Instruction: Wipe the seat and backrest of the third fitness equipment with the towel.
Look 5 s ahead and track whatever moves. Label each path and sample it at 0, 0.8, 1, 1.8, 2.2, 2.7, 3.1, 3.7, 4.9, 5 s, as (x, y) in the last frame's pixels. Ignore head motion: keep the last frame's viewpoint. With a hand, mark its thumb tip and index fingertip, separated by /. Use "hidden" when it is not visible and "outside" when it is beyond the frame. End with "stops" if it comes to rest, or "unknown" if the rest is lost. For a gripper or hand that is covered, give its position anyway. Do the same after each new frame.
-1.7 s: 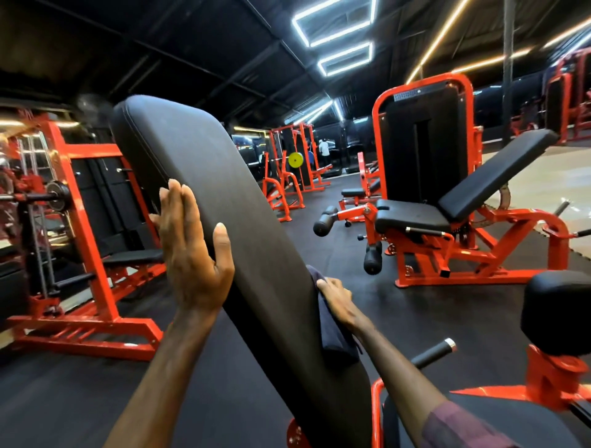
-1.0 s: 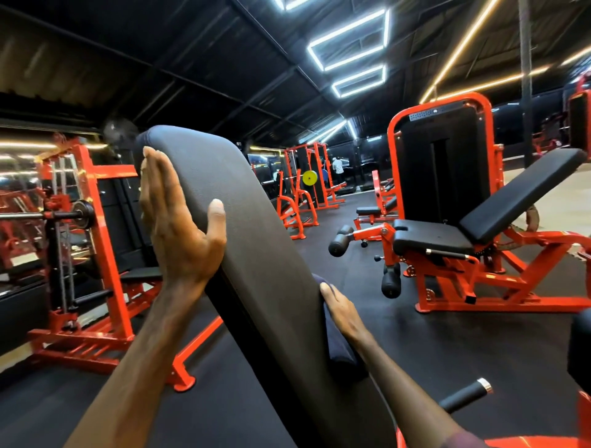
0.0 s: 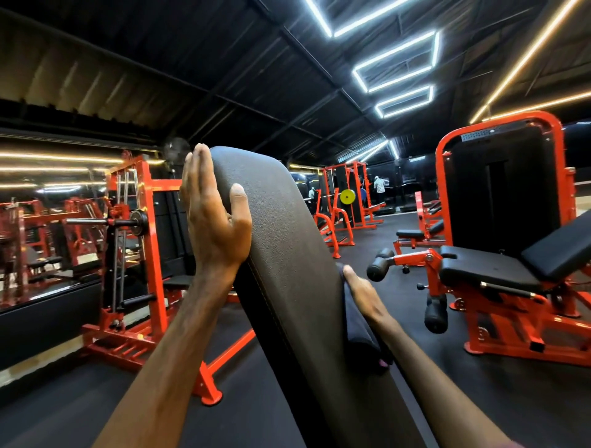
dark blue and purple towel: (361, 328) (300, 199) (291, 184) (258, 202) (248, 199) (264, 241) (301, 312) (338, 390) outside outside
left hand: (234, 186)/(198, 148) (230, 186)/(198, 152) (228, 186)/(198, 152) (206, 196)/(176, 158) (170, 234)/(161, 197) (172, 245)/(171, 213) (218, 252)/(213, 218) (257, 279)/(229, 246) (338, 425)/(303, 382) outside/(315, 407)
right hand: (344, 267)/(334, 281) (273, 149)/(258, 161) (250, 140)/(242, 156) (184, 174)/(176, 171) (203, 250)/(195, 233) (217, 282)/(205, 255) (264, 341)/(241, 318) (295, 416)/(275, 393) outside outside

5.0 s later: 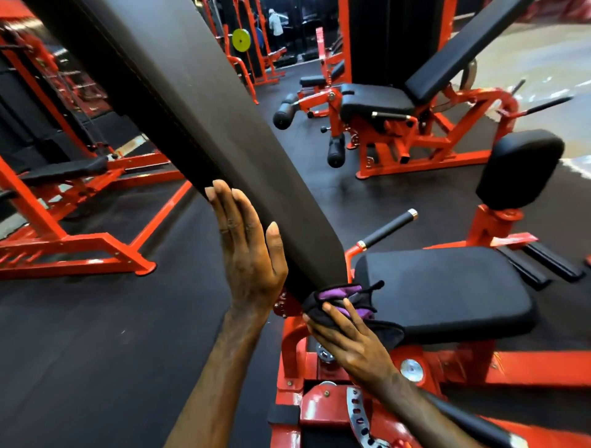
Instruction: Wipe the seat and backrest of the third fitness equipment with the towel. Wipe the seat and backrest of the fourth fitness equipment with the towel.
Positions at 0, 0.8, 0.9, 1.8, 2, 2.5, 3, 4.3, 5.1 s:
dark blue and purple towel: (347, 310) (387, 348) (405, 365) (255, 382) (119, 319) outside (41, 94) (310, 30) (361, 79)
left hand: (270, 223)/(235, 197) (282, 244)/(245, 217) (285, 249)/(247, 218) (112, 365)/(114, 317) outside outside outside (291, 27)/(299, 27) (342, 82)/(344, 82)
right hand: (331, 337)/(315, 325) (397, 353)/(369, 305) (402, 354)/(373, 298) (225, 335)/(209, 337) (69, 284)/(59, 275) outside (33, 62)/(29, 61) (320, 21)/(314, 18) (361, 77)/(365, 77)

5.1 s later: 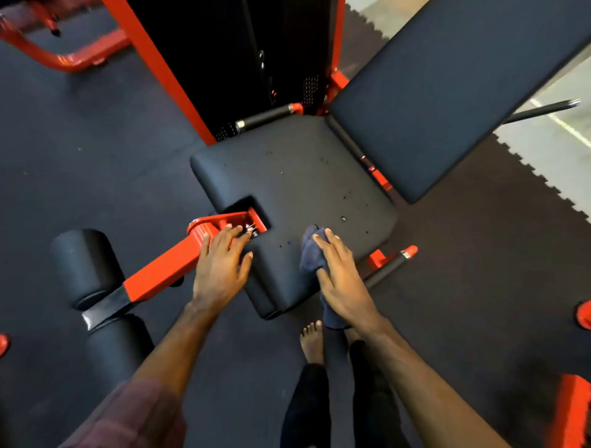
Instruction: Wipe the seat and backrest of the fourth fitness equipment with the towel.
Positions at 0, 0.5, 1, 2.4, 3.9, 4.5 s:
dark blue and purple towel: (321, 268) (285, 257) (285, 267) (303, 289) (323, 251) (330, 257)
left hand: (248, 254)/(245, 234) (244, 231)/(245, 220) (242, 229)/(243, 222) (249, 233)/(243, 227) (251, 235)/(249, 219) (261, 235)/(259, 219)
right hand: (322, 271)/(317, 240) (257, 268)/(262, 236) (264, 287)/(259, 251) (299, 311)/(286, 275) (300, 251)/(311, 226) (317, 262)/(325, 236)

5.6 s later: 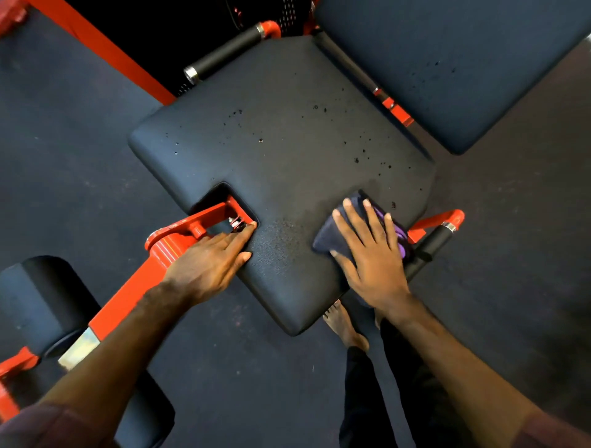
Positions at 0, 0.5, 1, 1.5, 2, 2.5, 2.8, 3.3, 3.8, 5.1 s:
dark blue and purple towel: (358, 233) (377, 235) (397, 208) (398, 179) (386, 186) (382, 191) (360, 198) (347, 202) (322, 199) (289, 184)
right hand: (338, 248)/(344, 211) (364, 227)/(378, 193) (380, 180)/(405, 158) (370, 161)/(389, 135) (355, 183)/(359, 150) (352, 176)/(359, 143) (331, 205)/(325, 170) (316, 199)/(312, 161) (289, 190)/(292, 152) (261, 194)/(245, 157)

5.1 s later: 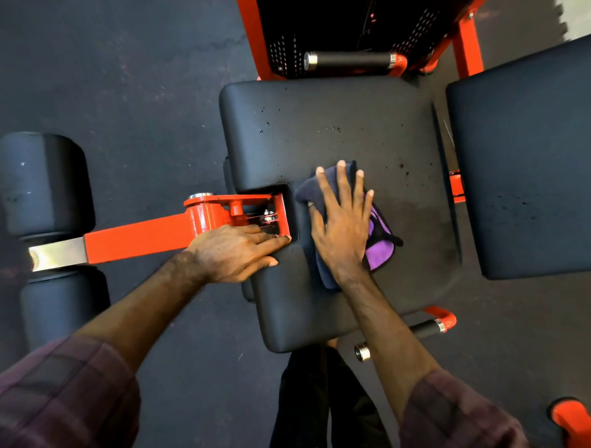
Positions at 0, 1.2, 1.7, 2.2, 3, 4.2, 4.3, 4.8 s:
dark blue and purple towel: (344, 224) (382, 223) (386, 214) (403, 226) (433, 222) (398, 174) (395, 193) (406, 193)
left hand: (273, 258)/(285, 232) (257, 193)/(257, 155) (254, 186)/(259, 156) stops
right hand: (314, 215)/(321, 176) (359, 195)/(379, 168) (364, 187)/(384, 162) (382, 211)/(396, 182) (413, 198)/(434, 177) (377, 152)/(397, 129) (373, 177)/(386, 147) (385, 161)/(402, 136)

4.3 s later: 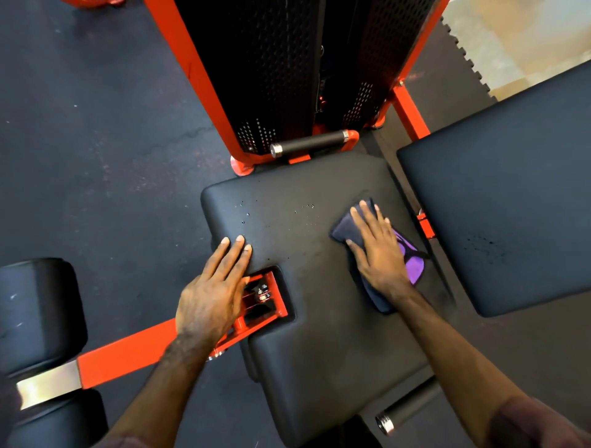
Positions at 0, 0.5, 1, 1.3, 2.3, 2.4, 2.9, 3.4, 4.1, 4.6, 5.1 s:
dark blue and purple towel: (377, 253) (386, 250) (349, 246) (353, 267) (325, 255) (317, 264) (333, 255) (367, 234) (370, 206) (372, 202) (359, 204)
right hand: (353, 242)/(359, 213) (361, 225)/(370, 200) (323, 223)/(337, 198) (327, 252)/(329, 220) (296, 247)/(299, 212) (292, 265)/(284, 228) (314, 253)/(306, 219) (343, 224)/(343, 194) (347, 198)/(349, 171) (345, 194)/(343, 167) (333, 192)/(331, 167)

